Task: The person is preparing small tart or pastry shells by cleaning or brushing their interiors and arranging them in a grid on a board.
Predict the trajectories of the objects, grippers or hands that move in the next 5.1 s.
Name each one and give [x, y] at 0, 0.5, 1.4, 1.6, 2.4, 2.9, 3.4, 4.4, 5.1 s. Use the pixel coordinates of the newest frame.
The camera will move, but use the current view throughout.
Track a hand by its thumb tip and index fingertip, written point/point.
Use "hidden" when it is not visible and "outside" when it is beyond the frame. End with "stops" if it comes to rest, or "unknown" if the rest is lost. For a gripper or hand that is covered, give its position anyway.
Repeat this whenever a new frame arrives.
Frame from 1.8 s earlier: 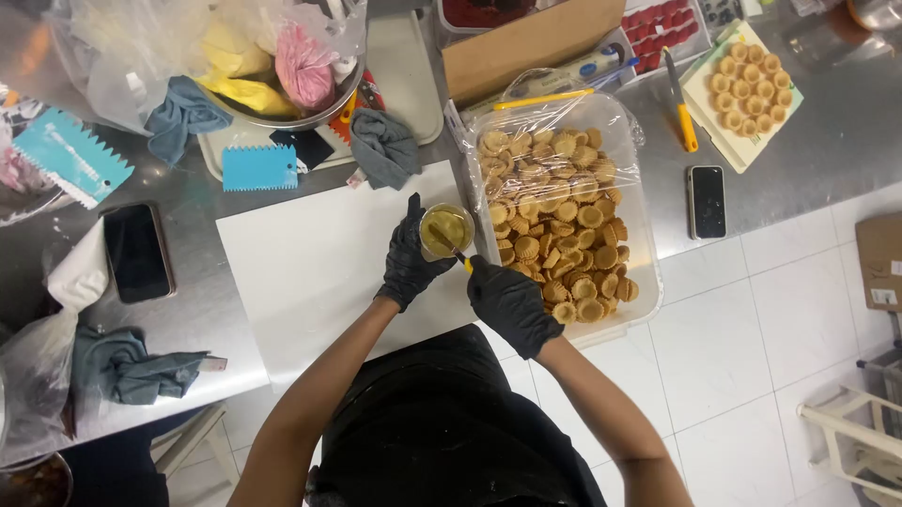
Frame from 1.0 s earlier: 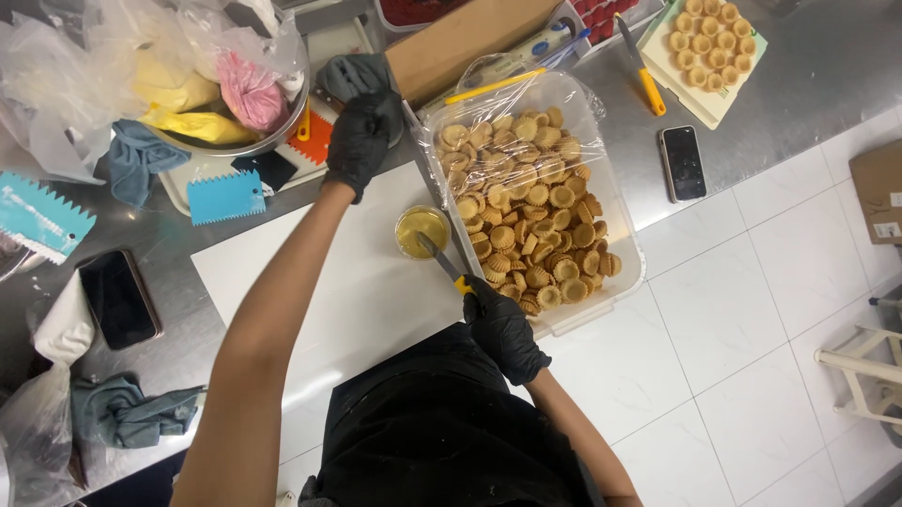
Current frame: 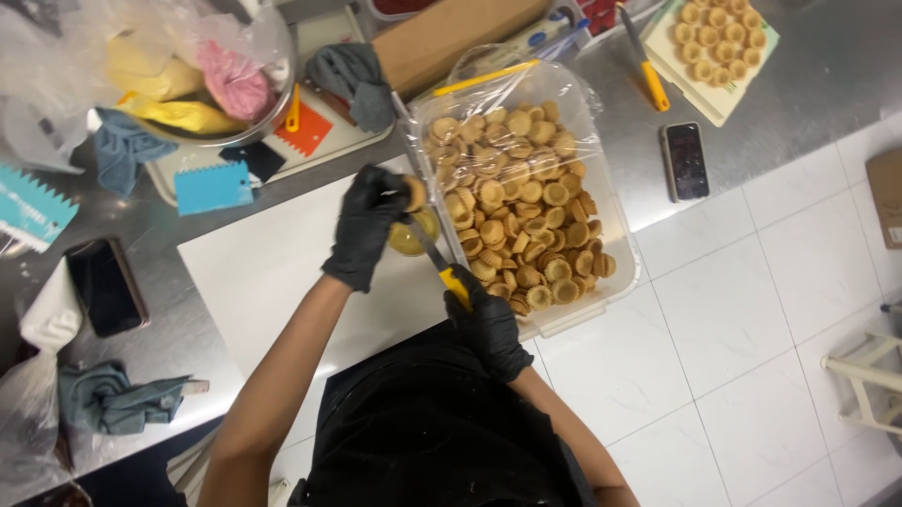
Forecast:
yellow-handled metal spatula: [441, 266] [458, 273] [452, 272] [461, 269] [458, 276] [453, 268] [447, 271] [453, 282] [462, 270]
small round tart shell: [411, 192] [369, 257] [398, 235] [399, 233] [421, 223] [197, 263] [210, 252] [192, 256] [192, 256]
left hand: [403, 196]/[399, 188] [352, 257]/[366, 252] [384, 235]/[398, 237] [382, 236]/[396, 239] [421, 246]/[428, 228] [203, 275]/[195, 266] [216, 266]/[210, 262] [492, 198]/[494, 187] [356, 235]/[371, 232]
right hand: [447, 297]/[456, 264] [478, 306]/[471, 291] [468, 311]/[470, 278] [471, 306]/[475, 275] [470, 305]/[470, 281] [470, 300]/[474, 276] [464, 303]/[468, 278] [460, 311]/[466, 288] [488, 296]/[484, 289]

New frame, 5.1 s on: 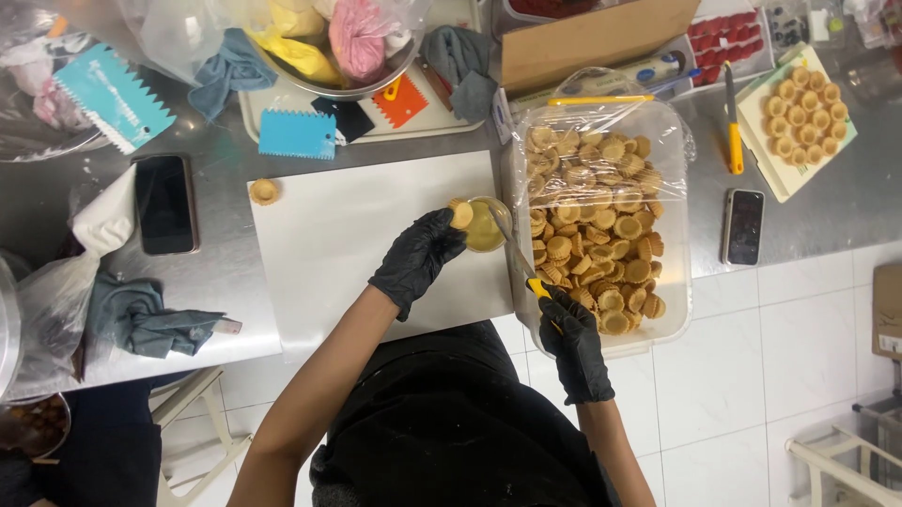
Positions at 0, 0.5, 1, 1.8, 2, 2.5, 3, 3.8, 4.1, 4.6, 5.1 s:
yellow-handled metal spatula: [527, 272] [521, 270] [526, 271] [521, 272] [521, 270] [517, 273] [500, 275] [506, 279] [516, 279] [510, 292] [530, 310]
small round tart shell: [459, 214] [482, 220] [476, 210] [492, 268] [331, 244] [268, 223] stops
small round tart shell: hidden hidden hidden hidden hidden hidden hidden hidden [581, 186] [423, 222] [420, 237]
left hand: [438, 213]/[451, 214] [470, 213]/[477, 221] [465, 221]/[470, 222] [478, 278]/[482, 265] [335, 257]/[325, 263] [277, 233]/[270, 239] [394, 217]/[391, 199] [553, 238]/[558, 230] [571, 208]/[565, 191] [411, 223]/[416, 223] [409, 243]/[412, 243]
right hand: [549, 303]/[544, 296] [527, 310]/[532, 284] [532, 307]/[541, 286] [535, 304]/[534, 289] [537, 303]/[536, 287] [532, 304]/[533, 289] [512, 303]/[512, 291] [508, 307]/[507, 287] [525, 307]/[505, 296] [530, 314]/[498, 311] [560, 335]/[533, 338]

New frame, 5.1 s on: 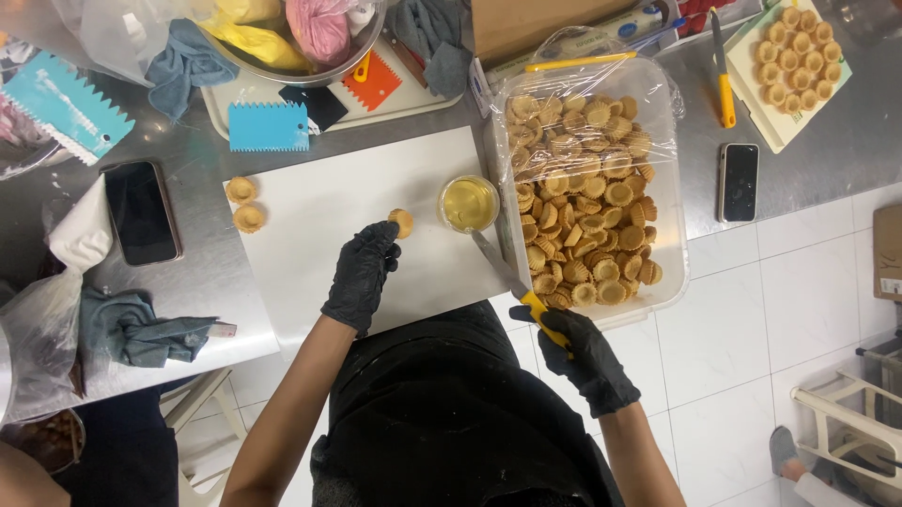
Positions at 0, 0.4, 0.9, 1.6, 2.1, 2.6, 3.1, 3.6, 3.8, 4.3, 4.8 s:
yellow-handled metal spatula: [519, 289] [505, 268] [512, 257] [510, 249] [499, 254] [490, 279] [497, 263] [506, 256] [498, 255] [506, 251] [504, 249]
small round tart shell: [400, 223] [447, 211] [460, 210] [262, 255] [257, 249] stops
small round tart shell: hidden hidden hidden hidden hidden hidden [530, 196] [440, 198] [451, 204] [452, 208] [392, 260]
left hand: [390, 230]/[394, 229] [438, 215]/[443, 217] [445, 207]/[450, 215] [274, 268]/[266, 265] [263, 261]/[256, 255] [545, 227]/[559, 220] [520, 195]/[520, 177] [416, 199]/[429, 199] [431, 200]/[441, 207] [428, 203]/[441, 210] [396, 276]/[391, 263]
right hand: [550, 312]/[524, 317] [525, 314]/[523, 283] [527, 300]/[527, 259] [532, 294]/[526, 264] [520, 297]/[515, 265] [497, 299]/[490, 278] [514, 298]/[506, 276] [526, 293]/[517, 262] [513, 296]/[514, 260] [521, 296]/[519, 259] [529, 281]/[521, 264]

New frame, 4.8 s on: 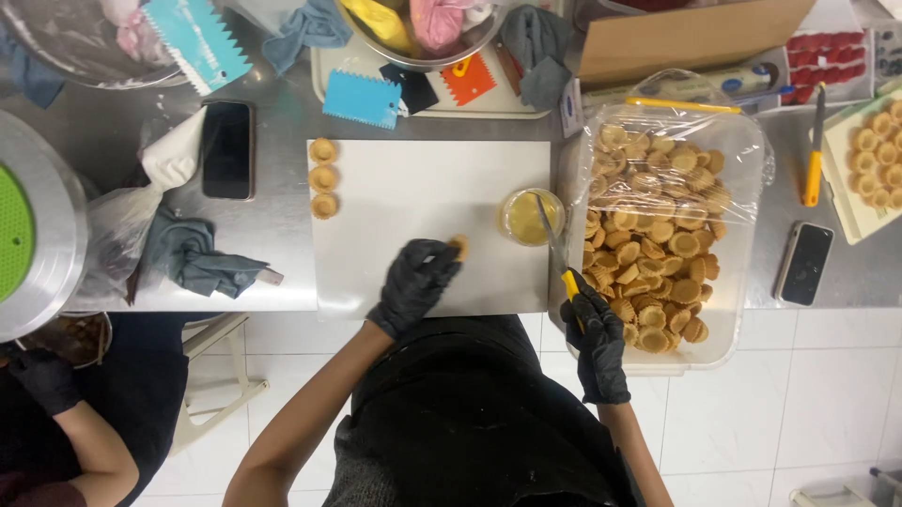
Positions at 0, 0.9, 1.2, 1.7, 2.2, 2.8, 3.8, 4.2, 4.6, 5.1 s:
yellow-handled metal spatula: [564, 265] [554, 264] [545, 277] [541, 282] [558, 267] [551, 278] [554, 263] [555, 271] [552, 283] [546, 286]
small round tart shell: [458, 248] [322, 230] stops
small round tart shell: hidden hidden hidden hidden [491, 210] [499, 212] [324, 262] [331, 259] [320, 258] [320, 258]
left hand: [457, 265]/[457, 250] [337, 249]/[326, 241] [557, 241]/[575, 221] [633, 258]/[644, 250] [480, 216]/[483, 212] [485, 208]/[490, 219] [328, 274]/[323, 267] [339, 275]/[328, 262] [549, 259]/[568, 240] [630, 237]/[633, 227]
right hand: [583, 302]/[576, 284] [570, 300]/[566, 279] [550, 308]/[551, 279] [544, 310]/[549, 287] [580, 302]/[562, 282] [563, 329]/[568, 286] [571, 309]/[569, 272] [566, 317]/[569, 280] [569, 316]/[557, 289] [555, 316]/[552, 290]

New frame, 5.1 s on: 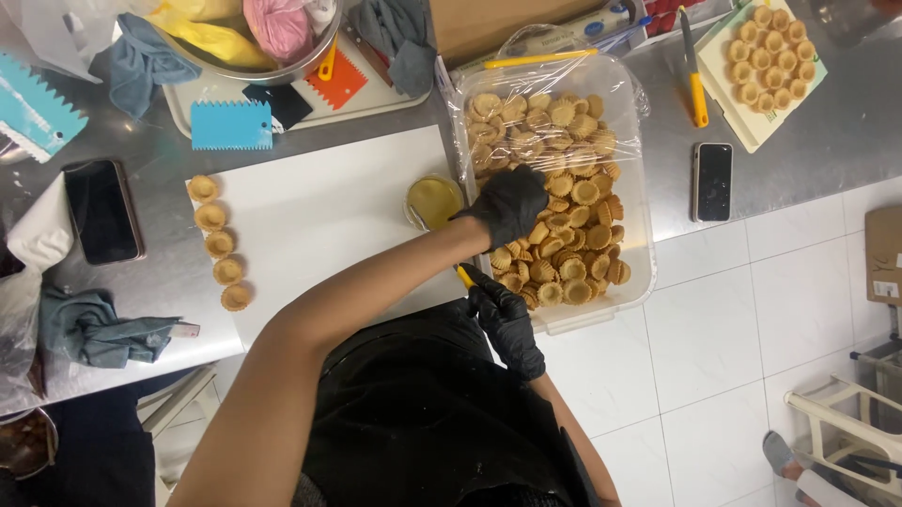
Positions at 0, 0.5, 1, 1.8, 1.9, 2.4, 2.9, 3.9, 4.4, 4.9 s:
yellow-handled metal spatula: [459, 269] [434, 254] [386, 270] [449, 235] [443, 238] [445, 242] [447, 273] [437, 238] [395, 260] [415, 265]
small round tart shell: hidden [350, 210] [347, 229] [244, 335] [233, 337] [241, 329] stops
small round tart shell: hidden hidden hidden hidden hidden hidden hidden [330, 181] [356, 206] [354, 215]
left hand: [531, 200]/[532, 189] [333, 220]/[340, 219] [321, 241]/[329, 238] [246, 348]/[244, 348] [232, 346]/[233, 354] [237, 344]/[231, 337] [436, 242]/[442, 218] [327, 198]/[330, 186] [328, 226]/[339, 219] [325, 229]/[336, 221]
right hand: [474, 296]/[467, 272] [457, 293]/[450, 258] [421, 300]/[394, 272] [470, 262]/[465, 243] [463, 264]/[459, 244] [466, 268]/[462, 251] [458, 290]/[451, 270] [468, 262]/[447, 258] [428, 302]/[412, 265] [452, 303]/[431, 278]

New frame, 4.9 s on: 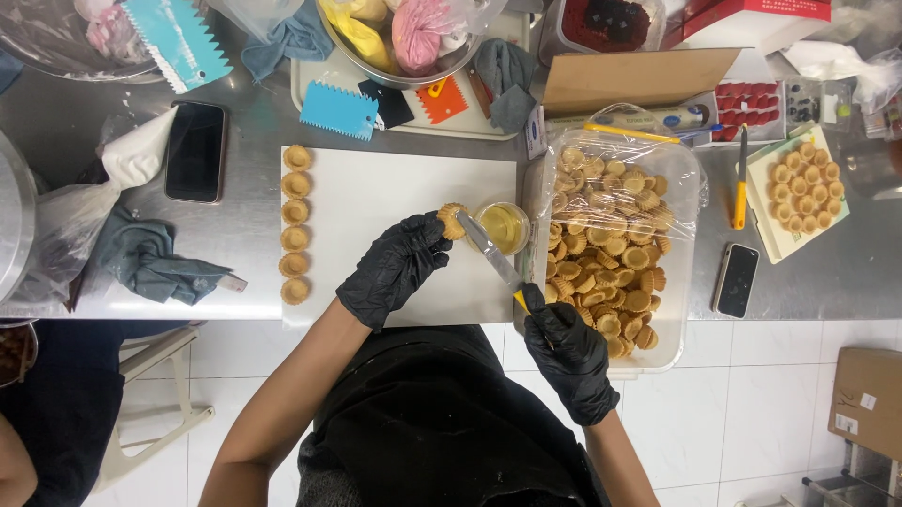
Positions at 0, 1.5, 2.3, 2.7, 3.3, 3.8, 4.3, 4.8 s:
yellow-handled metal spatula: [512, 280] [507, 280] [516, 276] [521, 273] [526, 273] [523, 270] [588, 288] [647, 307]
small round tart shell: [452, 221] [291, 329] [297, 321] stops
left hand: [431, 226]/[440, 222] [293, 353]/[288, 337] [294, 332]/[286, 304] [280, 288]/[280, 261] [302, 195]/[297, 165] [301, 195]/[295, 168] [448, 182]/[465, 167] [564, 226]/[572, 218]
right hand: [533, 324]/[529, 295] [528, 307]/[518, 287] [535, 306]/[527, 286] [540, 304]/[532, 285] [541, 303]/[535, 282] [542, 300]/[537, 281] [607, 327]/[592, 310] [655, 345]/[639, 332]

